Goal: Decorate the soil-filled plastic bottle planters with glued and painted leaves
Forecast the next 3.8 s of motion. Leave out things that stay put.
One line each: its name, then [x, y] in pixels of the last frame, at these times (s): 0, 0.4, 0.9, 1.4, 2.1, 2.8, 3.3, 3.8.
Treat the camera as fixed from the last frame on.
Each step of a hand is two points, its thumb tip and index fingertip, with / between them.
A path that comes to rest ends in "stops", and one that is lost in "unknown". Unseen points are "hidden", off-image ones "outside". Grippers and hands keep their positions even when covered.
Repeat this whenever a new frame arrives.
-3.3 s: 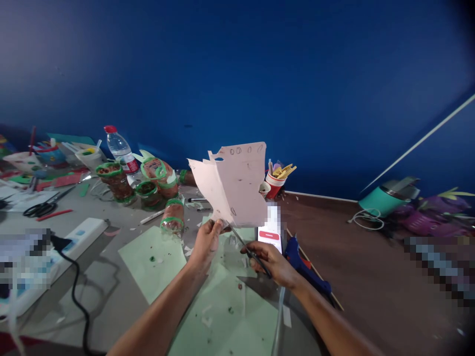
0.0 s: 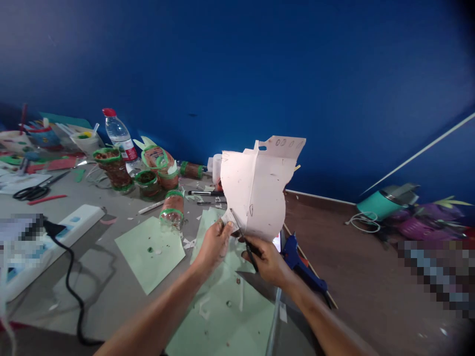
large white cardboard sheet: [258, 188] [257, 187] [274, 195] [268, 193] [272, 194] [274, 194] [274, 194] [287, 195]
left hand: [234, 221]/[232, 231] [233, 222]/[232, 231] [238, 229]/[234, 237] stops
right hand: [241, 252]/[235, 244] [240, 252]/[236, 246] [241, 254]/[235, 241] [241, 249]/[236, 244] [244, 250]/[239, 243] [245, 248]/[239, 244] [245, 249]/[239, 245] [250, 244]/[242, 243]

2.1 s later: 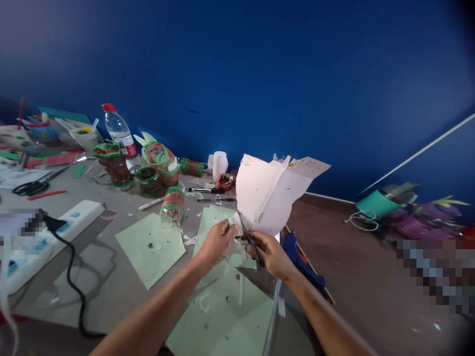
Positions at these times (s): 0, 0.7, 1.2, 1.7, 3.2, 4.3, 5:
large white cardboard sheet: [272, 192] [274, 192] [274, 192] [286, 193] [281, 223] stops
black-handled scissors: [250, 241] [251, 241] [251, 241] [253, 237] [239, 245] [228, 231] [227, 230]
small white cardboard piece: hidden hidden hidden hidden [234, 217] [216, 208] [216, 208]
right hand: [243, 247]/[238, 240] [244, 245]/[239, 241] [244, 246]/[239, 242] [249, 240]/[242, 240] [244, 262]/[241, 234] [273, 251]/[277, 256] [265, 242]/[269, 249]

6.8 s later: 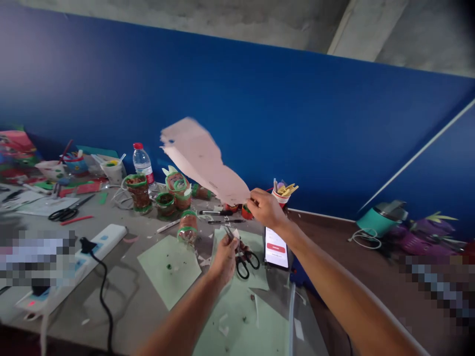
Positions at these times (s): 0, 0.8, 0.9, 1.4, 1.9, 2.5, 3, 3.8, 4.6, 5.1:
large white cardboard sheet: [203, 160] [190, 176] [189, 178] [192, 186] stops
black-handled scissors: [243, 257] [244, 257] [243, 257] [243, 252] [246, 255] [270, 251] [264, 256] [269, 252] [272, 250] [261, 263]
small white cardboard piece: [235, 234] [235, 234] [235, 234] [233, 232] [241, 233] [247, 238] [243, 233] [248, 241] [257, 245] [244, 234]
left hand: [242, 237]/[237, 241] [241, 234]/[237, 241] [241, 234]/[237, 240] [238, 234]/[236, 238] [249, 237]/[244, 240] [249, 239]/[247, 239] [247, 236]/[242, 237] [256, 245]/[251, 237] [261, 248]/[256, 253] [248, 238]/[242, 242]
right hand: [250, 199]/[251, 208] [214, 181]/[217, 184] [211, 180]/[215, 183] [242, 209]/[238, 203] [253, 272]/[248, 244] [263, 254]/[262, 239] [258, 260]/[256, 248] [263, 255]/[264, 243] [265, 253]/[267, 243] [255, 268]/[252, 257]

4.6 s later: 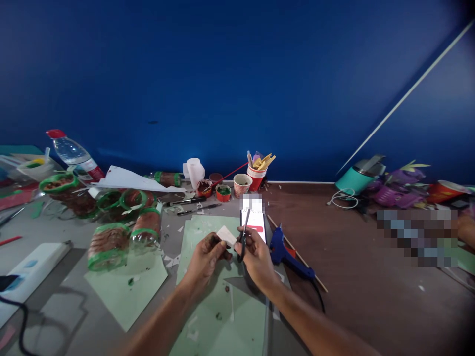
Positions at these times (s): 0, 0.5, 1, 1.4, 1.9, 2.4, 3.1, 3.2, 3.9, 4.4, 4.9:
black-handled scissors: [243, 238] [231, 256] [226, 260] stops
small white cardboard piece: [226, 236] [210, 227] [213, 228] [215, 230] [214, 229] [213, 228] [212, 228] [212, 228] [216, 230] stops
left hand: [229, 242]/[226, 245] [214, 231]/[209, 236] [215, 233]/[214, 236] [217, 235]/[215, 243] [216, 233]/[213, 244] [216, 234]/[213, 245] [215, 234]/[213, 243] stops
right hand: [235, 245]/[239, 231] [224, 265]/[222, 251] [224, 271]/[219, 254] stops

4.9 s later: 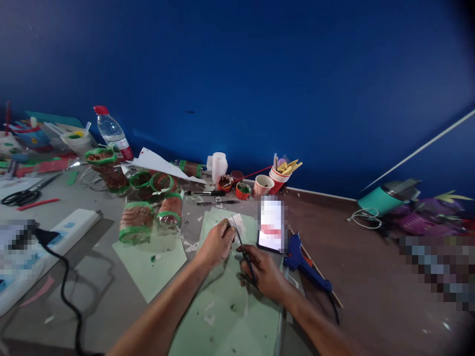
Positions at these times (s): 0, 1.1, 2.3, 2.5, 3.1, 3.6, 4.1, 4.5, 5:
black-handled scissors: [245, 253] [246, 252] [246, 251] [245, 251] [259, 245] [263, 241] [264, 240] stops
small white cardboard piece: [237, 224] [239, 227] [239, 228] [238, 229] [240, 238] [242, 233] [240, 237] [248, 239] [247, 240]
left hand: [233, 230]/[231, 236] [233, 234]/[232, 237] [233, 236]/[231, 240] [233, 236]/[232, 239] [241, 235]/[236, 239] [249, 238]/[240, 237] [245, 240]/[243, 237] [248, 237]/[245, 237] [257, 245]/[252, 246]
right hand: [241, 260]/[236, 255] [243, 262]/[238, 254] [245, 261]/[239, 255] [246, 260]/[239, 254] [254, 250]/[247, 245] [262, 247]/[252, 241] [254, 245]/[255, 231] [257, 243]/[260, 230] [256, 243]/[262, 231]

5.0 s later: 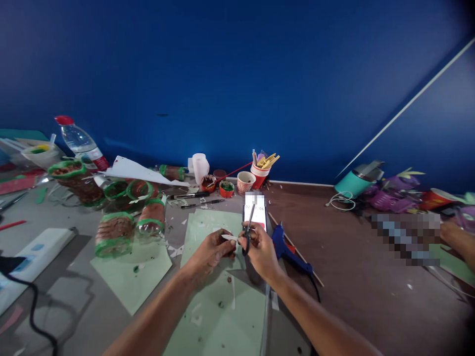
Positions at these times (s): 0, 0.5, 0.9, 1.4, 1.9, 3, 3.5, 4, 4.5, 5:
black-handled scissors: [248, 233] [235, 245] [233, 247] [233, 247] stops
small white cardboard piece: [229, 237] [219, 229] [220, 228] [219, 229] [220, 229] [215, 224] [217, 222] [217, 221] [218, 223] [219, 226]
left hand: [238, 241]/[234, 243] [226, 229]/[222, 234] [226, 228]/[222, 234] [226, 229]/[222, 235] [227, 230]/[221, 236] [221, 225]/[217, 236] [221, 224]/[218, 236] [220, 224]/[218, 236] [221, 225]/[219, 235] [226, 227]/[220, 240]
right hand: [238, 239]/[243, 227] [227, 256]/[228, 242] [227, 259]/[225, 245] [225, 258]/[224, 246] [224, 254]/[222, 247] [224, 259]/[221, 255] [221, 259]/[221, 256] unknown

